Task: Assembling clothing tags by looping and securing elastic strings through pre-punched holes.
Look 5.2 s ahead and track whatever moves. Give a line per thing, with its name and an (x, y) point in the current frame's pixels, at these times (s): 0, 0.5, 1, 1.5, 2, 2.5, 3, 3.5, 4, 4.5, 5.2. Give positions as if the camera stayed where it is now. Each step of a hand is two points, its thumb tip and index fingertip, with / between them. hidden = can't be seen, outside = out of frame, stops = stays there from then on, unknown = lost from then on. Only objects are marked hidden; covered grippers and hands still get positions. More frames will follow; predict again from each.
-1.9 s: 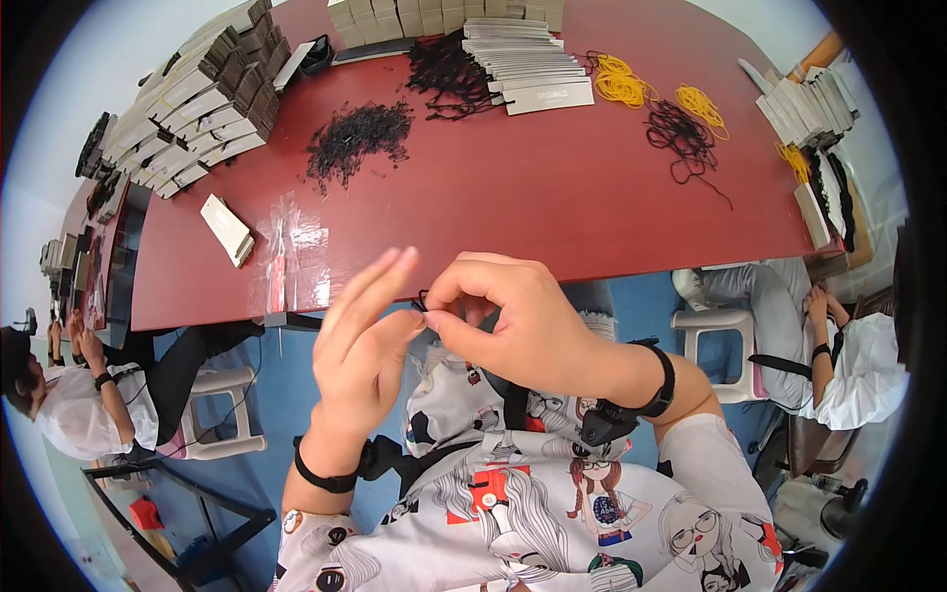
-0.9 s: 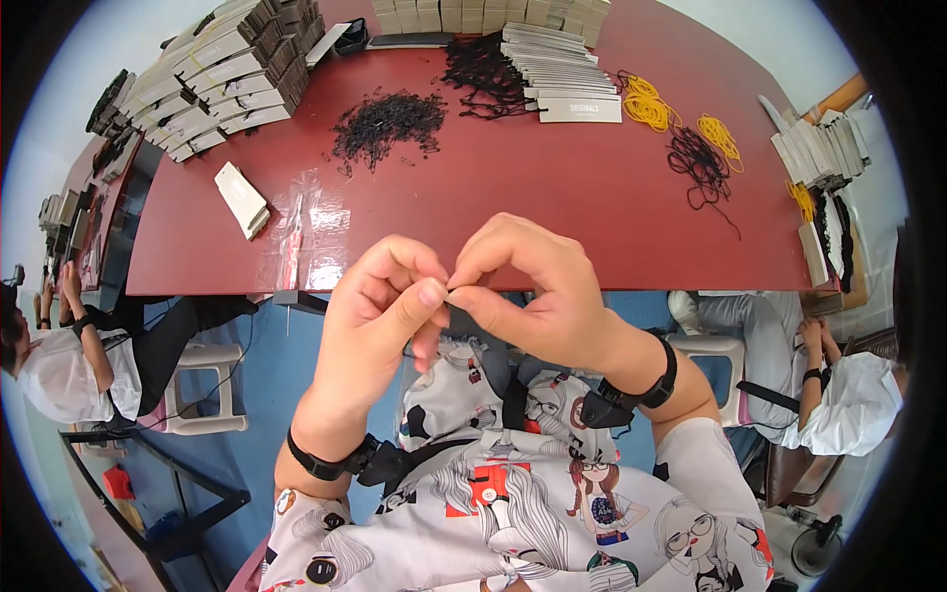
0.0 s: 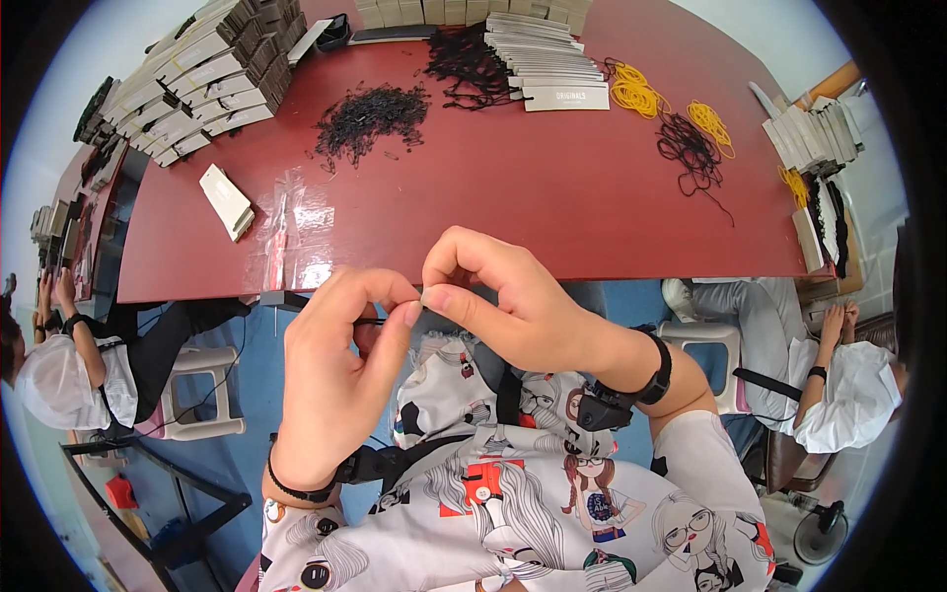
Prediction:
black elastic string: (370, 321) (424, 296) (422, 304) (400, 319) (390, 312) (292, 384) (224, 415) (264, 376) (302, 323) stops
beige cardboard tag: (226, 200) (226, 200) (226, 200) (226, 200) (226, 200) (226, 200) (228, 184) (333, 327) (328, 316) stops
left hand: (408, 310)/(401, 300) (411, 301)/(412, 293) (412, 314)/(412, 304) (407, 319)/(403, 307) (391, 314)/(384, 300) (264, 440)/(264, 434) (229, 421)/(240, 420) (274, 389)/(278, 379) (297, 336)/(307, 332) (299, 336)/(311, 339) (296, 320)/(293, 309)
right hand: (434, 299)/(440, 296) (444, 317)/(458, 295) (433, 324)/(443, 298) (440, 310)/(441, 303) (451, 283)/(439, 303) (322, 332)/(351, 348) (230, 195)/(256, 170) (354, 343)/(357, 326) (351, 327)/(350, 316) (352, 327)/(353, 317) (347, 323)/(340, 298)

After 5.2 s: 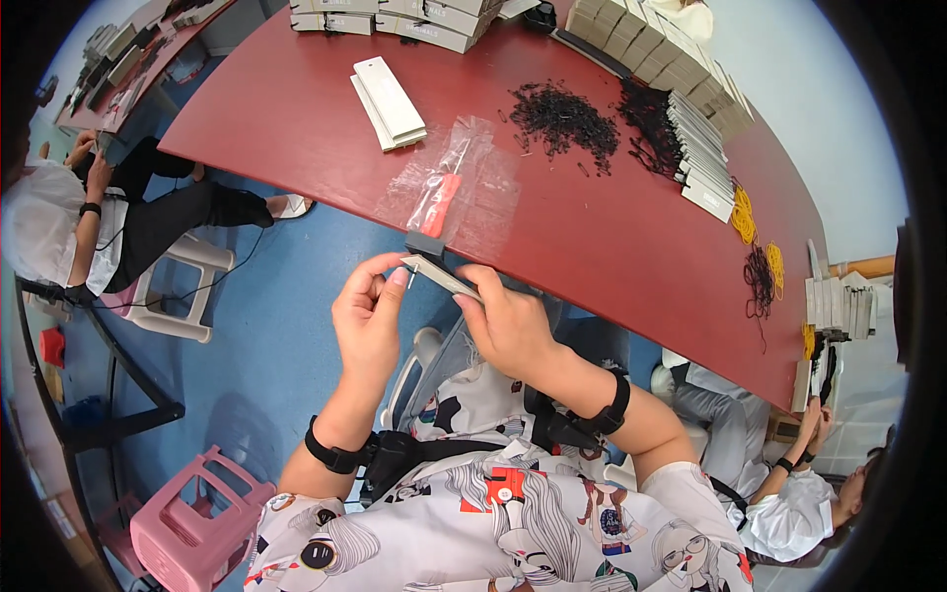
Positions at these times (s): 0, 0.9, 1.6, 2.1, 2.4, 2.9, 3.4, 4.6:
black elastic string: (402, 275) (391, 303) (501, 319) (662, 327) (719, 348) (728, 310) (696, 319) (760, 302)
beige cardboard tag: (444, 278) (422, 307) (509, 345) (658, 363) (668, 374) (704, 306) (690, 331) (675, 393)
left hand: (405, 273)/(405, 258) (386, 309)/(395, 294) (471, 342)/(460, 324) (629, 340)/(616, 319) (653, 334)/(645, 323) (653, 298)/(659, 296) (645, 316)/(649, 297) (674, 409)/(694, 343)
right hand: (460, 301)/(467, 273) (442, 332)/(452, 319) (531, 323)/(519, 318) (679, 330)/(676, 324) (769, 357)/(754, 358) (763, 313)/(758, 321) (706, 333)/(724, 263) (816, 249)/(834, 237)

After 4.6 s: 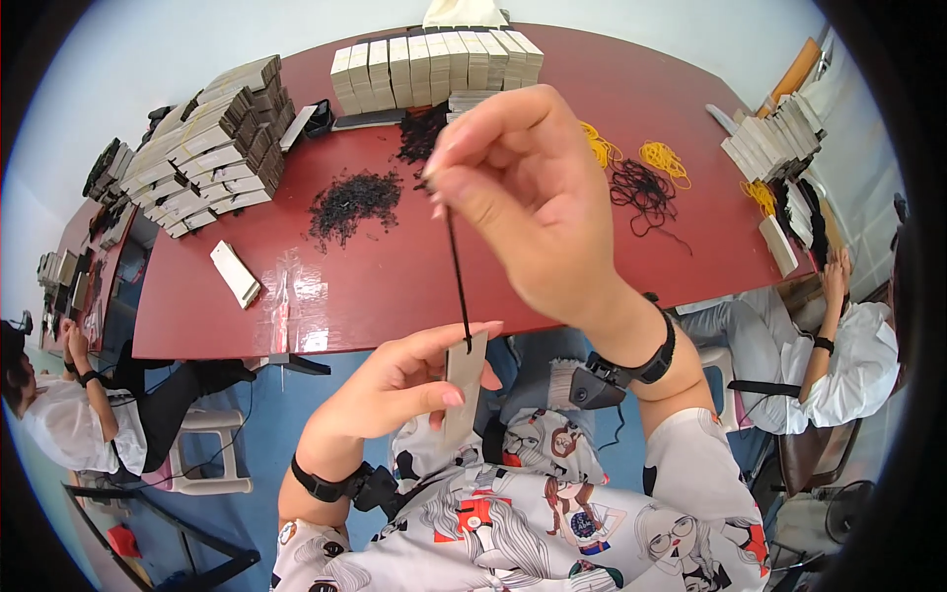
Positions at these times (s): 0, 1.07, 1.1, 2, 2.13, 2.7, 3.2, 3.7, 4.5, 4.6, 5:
black elastic string: (457, 269) (461, 235) (466, 221) hidden hidden hidden hidden hidden hidden hidden hidden
beige cardboard tag: (463, 388) (521, 241) (522, 222) (521, 169) stops
black elastic string: hidden hidden hidden hidden hidden (639, 108) (517, 244) (529, 237) (546, 236) (462, 261) (438, 336)
left hand: (464, 403)/(489, 328) (401, 233)/(411, 224) (408, 220)/(417, 210) (355, 246)/(350, 238) (352, 255)/(348, 248) (339, 270)/(342, 258) (344, 272)/(349, 260) (348, 275)/(354, 263) (370, 286)/(376, 272) (397, 295)/(399, 273) (422, 337)/(422, 321)
right hand: (442, 181)/(454, 144) (543, 243)/(536, 229) (547, 226)/(540, 213) (643, 187)/(646, 182) (634, 231)/(639, 225) (645, 55)/(650, 57) (575, 222)/(583, 216) (533, 277)/(540, 271) (477, 243)/(482, 238) (470, 263)/(470, 262) (443, 334)/(436, 336)

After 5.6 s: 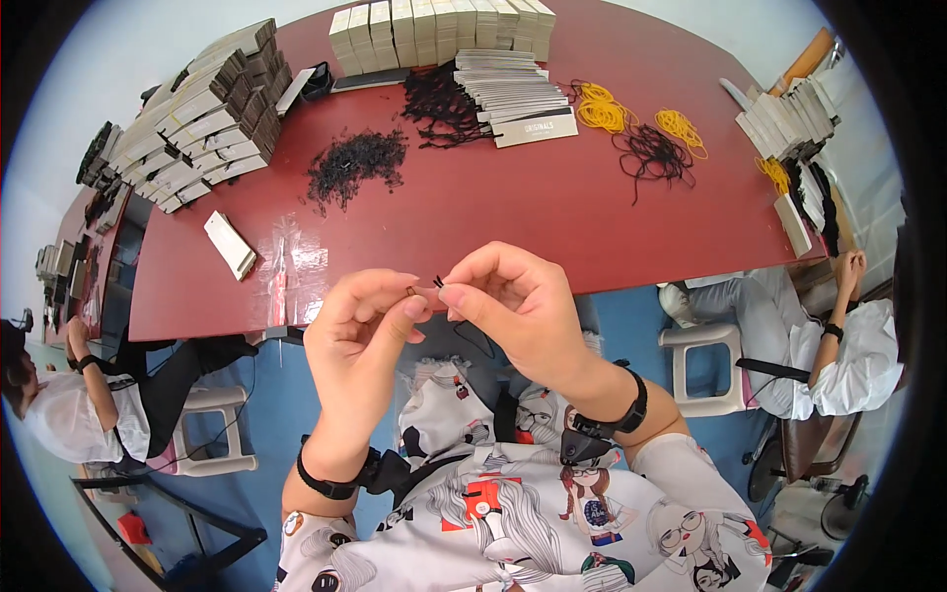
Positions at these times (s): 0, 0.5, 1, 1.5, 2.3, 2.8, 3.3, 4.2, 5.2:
black elastic string: (462, 329) (438, 280) (437, 286) (433, 291) (434, 306) (441, 305) (447, 280) (432, 313) (387, 330)
left hand: (413, 301)/(405, 270) (417, 297)/(419, 280) (415, 301)/(411, 291) (415, 301)/(410, 297) (426, 314)/(426, 297) (401, 288)/(402, 286) (413, 314)/(411, 305) (416, 304)/(414, 308) (426, 320)/(422, 309)
right hand: (452, 296)/(446, 291) (448, 291)/(444, 285) (446, 303)/(447, 300) (443, 309)/(450, 302) (452, 312)/(449, 308) (471, 281)/(471, 274) (450, 311)/(456, 304) (459, 312)/(452, 302) (448, 311)/(451, 304)

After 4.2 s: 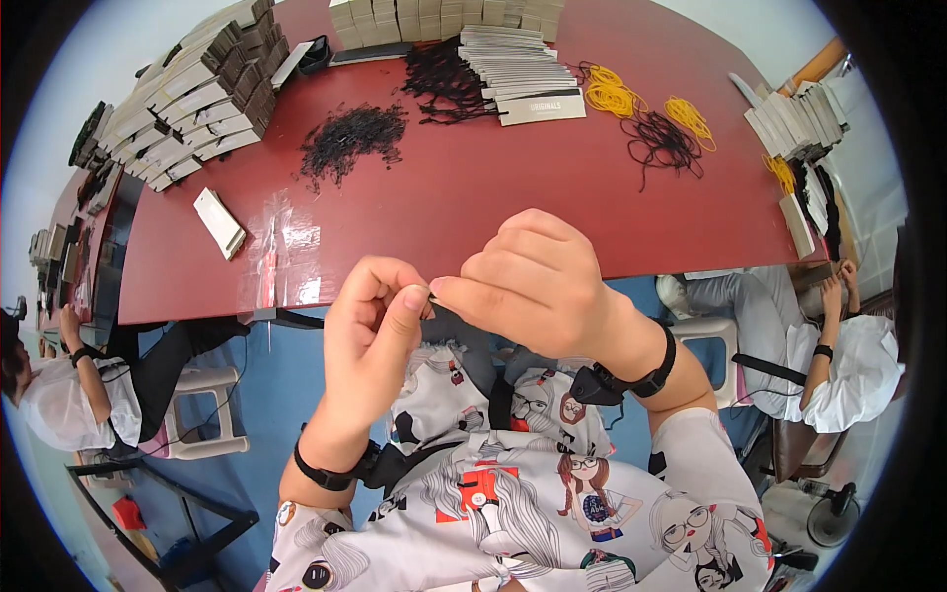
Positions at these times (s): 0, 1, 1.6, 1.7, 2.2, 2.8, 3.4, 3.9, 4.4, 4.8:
black elastic string: (431, 297) (382, 314) (434, 293) (435, 293) (435, 298) (419, 323) (435, 307) (433, 307) (421, 317) (312, 371)
left hand: (414, 288)/(411, 292) (423, 304)/(420, 293) (419, 299)/(417, 298) (422, 301)/(417, 298) (425, 307)/(420, 303) (429, 316)/(424, 307) (436, 321)/(432, 309) (428, 318)/(426, 313) (402, 332)/(408, 305) (300, 443)/(296, 428)
right hand: (459, 298)/(454, 287) (448, 297)/(451, 289) (464, 263)/(466, 256) (470, 288)/(481, 272) (448, 313)/(452, 294) (457, 312)/(456, 311) (458, 294)/(455, 298) (453, 313)/(450, 299) (472, 301)/(467, 293) (346, 326)/(354, 327)

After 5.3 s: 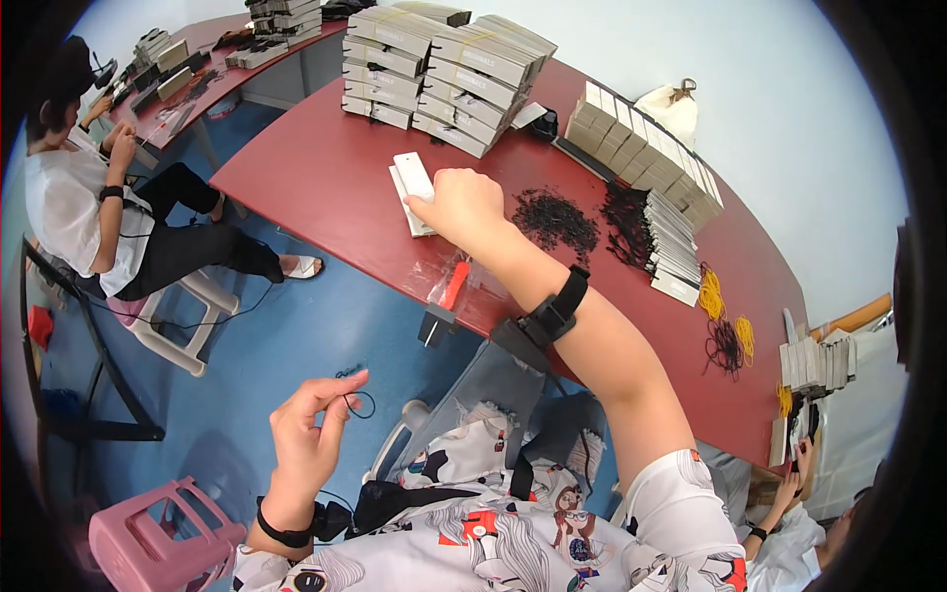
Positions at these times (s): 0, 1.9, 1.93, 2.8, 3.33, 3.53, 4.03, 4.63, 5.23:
black elastic string: (357, 400) (420, 342) (421, 342) (423, 338) (422, 341) (411, 358) (408, 354) (497, 370) (626, 358)
beige cardboard tag: (416, 181) (453, 343) (454, 343) (452, 350) (445, 354) (435, 364) (427, 387) (481, 378) (594, 379)
left hand: (344, 395)/(351, 385) (414, 345)/(417, 340) (414, 343)/(416, 336) (417, 338)/(418, 335) (411, 349)/(417, 346) (402, 364)/(409, 347) (398, 369)/(401, 369) (473, 381)/(472, 373) (551, 369)/(551, 351)
right hand: (409, 204)/(443, 200) (474, 367)/(477, 358) (474, 367)/(477, 357) (464, 370)/(473, 352) (442, 380)/(445, 370) (447, 388)/(451, 374) (443, 406)/(450, 390) (512, 380)/(507, 377) (656, 360)/(660, 347)

